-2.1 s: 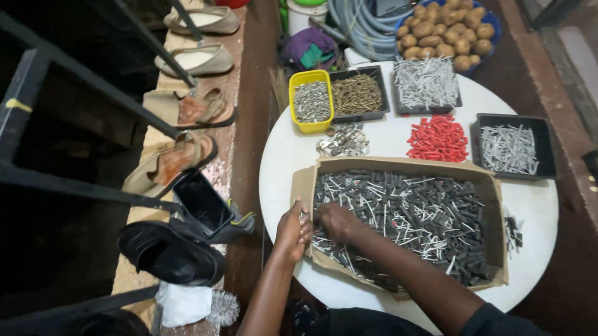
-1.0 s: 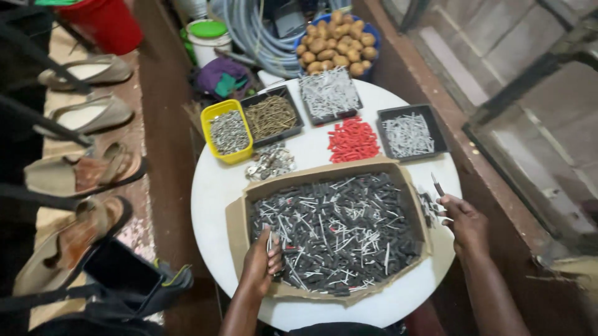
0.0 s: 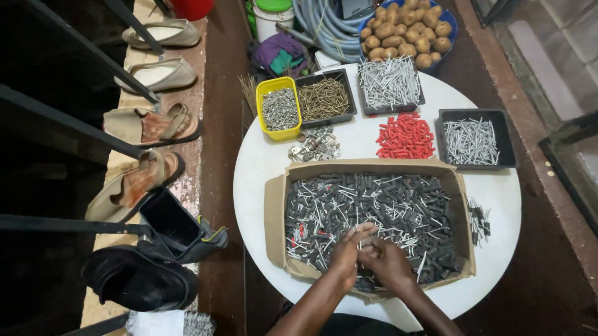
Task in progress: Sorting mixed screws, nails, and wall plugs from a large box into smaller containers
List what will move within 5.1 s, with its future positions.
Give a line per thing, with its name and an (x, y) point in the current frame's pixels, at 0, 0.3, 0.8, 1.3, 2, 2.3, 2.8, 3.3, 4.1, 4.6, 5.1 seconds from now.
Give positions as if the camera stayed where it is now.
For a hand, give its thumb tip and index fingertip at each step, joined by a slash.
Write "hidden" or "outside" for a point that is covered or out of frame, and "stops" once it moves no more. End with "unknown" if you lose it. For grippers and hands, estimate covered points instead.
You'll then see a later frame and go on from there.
cardboard box of mixed nails and wall plugs: (374, 227) (374, 227) (374, 227) (374, 227) (374, 227) (374, 227) (374, 227) (374, 227) (395, 231) (382, 232) (387, 233)
small bunch of silver nails: (363, 243) (391, 224) hidden hidden hidden hidden hidden hidden hidden hidden hidden
left hand: (361, 229)/(374, 226) (347, 228)/(349, 228) (300, 234)/(297, 232) (306, 242)/(299, 231) (317, 254)/(311, 248) (329, 229)/(331, 224) (345, 223)/(345, 217) (362, 222)/(359, 210) (304, 240)/(296, 220) (281, 221)/(273, 212) (288, 223)/(285, 219)
right hand: (360, 254)/(358, 250) (390, 223)/(387, 229) (480, 136)/(478, 142) (401, 192)/(402, 184) (331, 237)/(328, 230) (350, 240)/(349, 240) (349, 232)/(343, 232) (402, 202)/(395, 205) (475, 223)/(483, 232) (480, 230)/(491, 246) (477, 231)/(488, 240)

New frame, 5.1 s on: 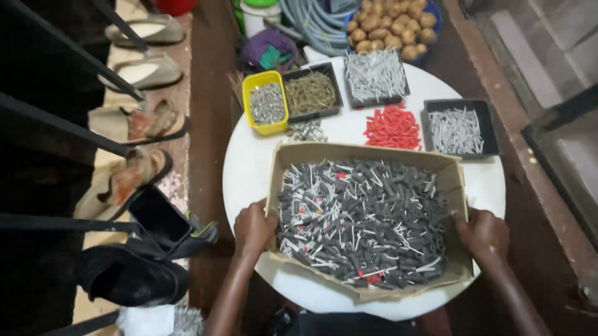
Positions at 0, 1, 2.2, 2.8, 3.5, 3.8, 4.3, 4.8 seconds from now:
cardboard box of mixed nails and wall plugs: (367, 219) (360, 224) (347, 219) stops
left hand: (270, 212)/(267, 209) (265, 220)/(262, 225) (315, 214)/(301, 209) (316, 179)/(294, 191) (312, 201)/(300, 189) (374, 236)/(368, 207) (347, 240)/(342, 219) (340, 228)/(334, 212)
right hand: (454, 214)/(464, 223) (461, 216)/(465, 227) (394, 205)/(403, 193) (335, 212)/(351, 192) (378, 212)/(382, 201) (402, 215)/(405, 203) (372, 218)/(386, 209) (383, 219)/(389, 218)

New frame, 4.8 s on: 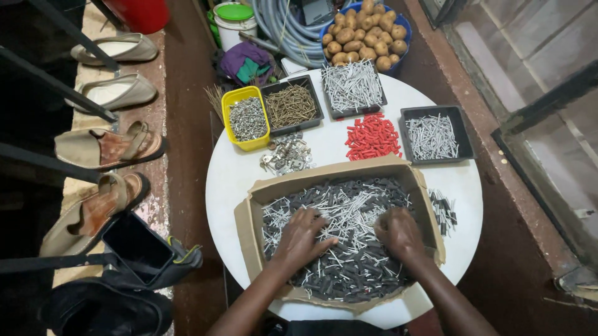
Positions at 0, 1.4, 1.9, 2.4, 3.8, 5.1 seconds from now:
left hand: (335, 244)/(328, 227) (354, 206)/(369, 214) (342, 204)/(352, 210) (353, 207)/(365, 210) (313, 159)/(320, 157) (281, 177)/(287, 178)
right hand: (376, 229)/(381, 227) (382, 214)/(380, 198) (375, 221)/(376, 219) (386, 202)/(385, 204) (380, 228)/(381, 215) (377, 219)/(380, 207)

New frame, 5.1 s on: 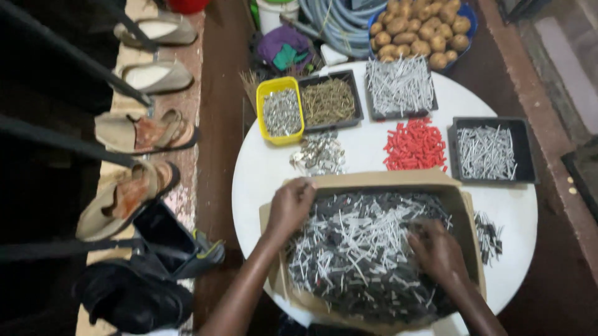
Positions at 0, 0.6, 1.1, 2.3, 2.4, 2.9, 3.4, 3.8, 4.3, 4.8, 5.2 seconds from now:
handful of silver nails: hidden hidden hidden hidden hidden hidden hidden hidden (377, 234) (354, 230) (351, 235)
left hand: (312, 184)/(318, 184) (370, 300)/(373, 264) (370, 316)/(378, 271) (321, 267)/(318, 253) (312, 266)/(307, 249) (330, 260)/(324, 248) (364, 239)/(365, 233) (359, 229)/(367, 231) (377, 215)/(389, 218) (356, 212)/(364, 219) (352, 215)/(362, 220)
right hand: (410, 238)/(414, 225) (400, 256)/(402, 240) (377, 306)/(375, 275) (388, 238)/(390, 222) (389, 240)/(392, 220) (394, 245)/(400, 220) (395, 245)/(398, 222) (400, 241)/(403, 224) (386, 245)/(382, 231) (389, 232)/(399, 213) (379, 242)/(402, 220)

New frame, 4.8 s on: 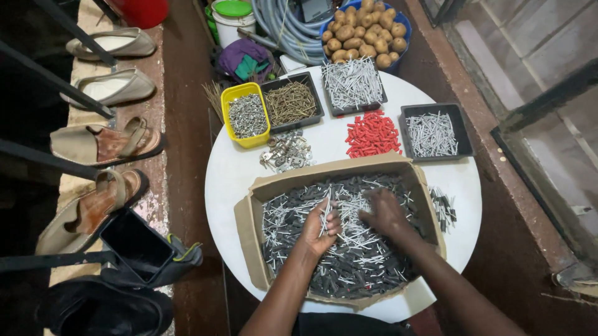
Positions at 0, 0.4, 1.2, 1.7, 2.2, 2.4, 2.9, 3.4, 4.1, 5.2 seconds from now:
handful of silver nails: (326, 217) (324, 221) (315, 224) (314, 226) (310, 227) (313, 227) (324, 228) (340, 222) (390, 148) hidden
left hand: (326, 199)/(334, 205) (322, 203)/(332, 206) (315, 208)/(327, 205) (314, 209)/(326, 206) (308, 212)/(320, 208) (311, 210)/(324, 207) (322, 211)/(335, 209) (336, 206)/(349, 206) (393, 134)/(406, 137) (279, 138)/(287, 141)
right hand: (358, 215)/(365, 197) (350, 223)/(368, 202) (356, 222)/(366, 200) (353, 226)/(362, 202) (359, 221)/(363, 202) (357, 217)/(359, 195) (363, 211)/(369, 196) (378, 203)/(376, 195) (399, 226)/(398, 215) (331, 262)/(336, 257)

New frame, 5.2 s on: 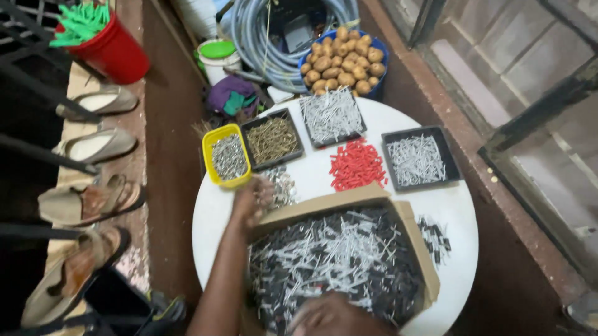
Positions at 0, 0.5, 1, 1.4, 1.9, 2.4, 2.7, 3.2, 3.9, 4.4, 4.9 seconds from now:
small bunch of red wall plugs: hidden hidden hidden hidden hidden (311, 279) hidden hidden hidden (274, 255) (278, 274)
left hand: (257, 180)/(266, 181) (195, 203)/(204, 207) (296, 268)/(296, 266) (328, 287)/(326, 269) (305, 295)/(303, 282) (305, 267)/(321, 268) (298, 264)/(297, 265) (304, 261)/(300, 261) (301, 259)/(297, 259) (278, 249)/(283, 256) (280, 253)/(288, 263)
right hand: (309, 315)/(314, 308) outside (322, 285)/(320, 284) (335, 282)/(339, 277) (351, 273)/(357, 275) (322, 270)/(322, 258) (312, 275)/(303, 257) (357, 255)/(358, 250) (353, 258)/(357, 246) (326, 264)/(325, 258) (314, 276)/(317, 271)

